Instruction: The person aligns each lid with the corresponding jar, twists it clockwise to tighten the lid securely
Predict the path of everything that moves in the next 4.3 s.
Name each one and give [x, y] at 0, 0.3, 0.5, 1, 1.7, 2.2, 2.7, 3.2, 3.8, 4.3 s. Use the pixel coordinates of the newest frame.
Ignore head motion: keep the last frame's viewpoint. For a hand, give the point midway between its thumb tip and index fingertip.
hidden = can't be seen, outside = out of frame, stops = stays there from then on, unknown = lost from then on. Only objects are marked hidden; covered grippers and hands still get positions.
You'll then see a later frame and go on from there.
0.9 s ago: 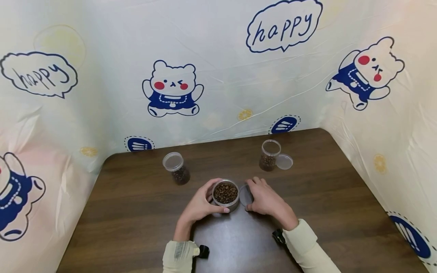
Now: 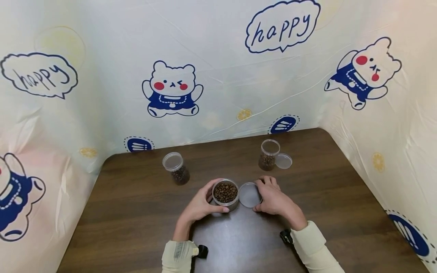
large translucent round lid: [249, 195] [249, 191] [247, 190] [244, 190] [240, 186] [227, 189] stops
right hand: [248, 196] [245, 191] [240, 190] [237, 190] [230, 188] [220, 190] stops

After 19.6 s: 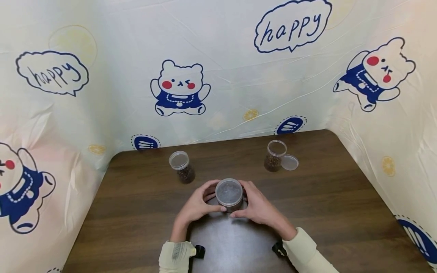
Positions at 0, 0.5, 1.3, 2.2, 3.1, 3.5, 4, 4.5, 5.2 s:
wide clear jar of coffee beans: [229, 199] [231, 196] [233, 175] [234, 165] stops
large translucent round lid: [229, 192] [230, 189] [234, 168] [234, 157] stops
left hand: [217, 195] [218, 193] [221, 172] [223, 161] [222, 162] [221, 161] [229, 156] [252, 155] [268, 153]
right hand: [226, 198] [227, 194] [231, 173] [233, 163] [232, 163] [235, 162] [241, 161] [264, 161] [284, 160]

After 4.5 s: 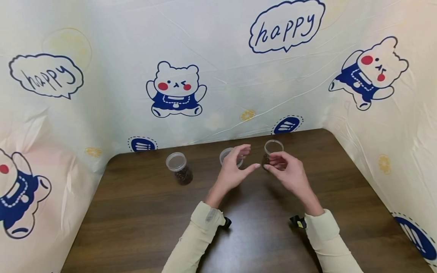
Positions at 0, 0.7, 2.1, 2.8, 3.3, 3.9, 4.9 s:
narrow clear jar of coffee beans: [272, 152] [272, 152] [273, 154] [272, 152] [272, 157] [251, 173] [236, 191]
small translucent round lid: [286, 162] [286, 162] [287, 162] [287, 163] [286, 169] [268, 186] [263, 192]
left hand: [248, 155] [265, 153] [269, 152] [269, 150] [268, 157] [249, 174] [234, 191]
right hand: [261, 161] [281, 159] [281, 161] [280, 163] [277, 169] [260, 188] [257, 195]

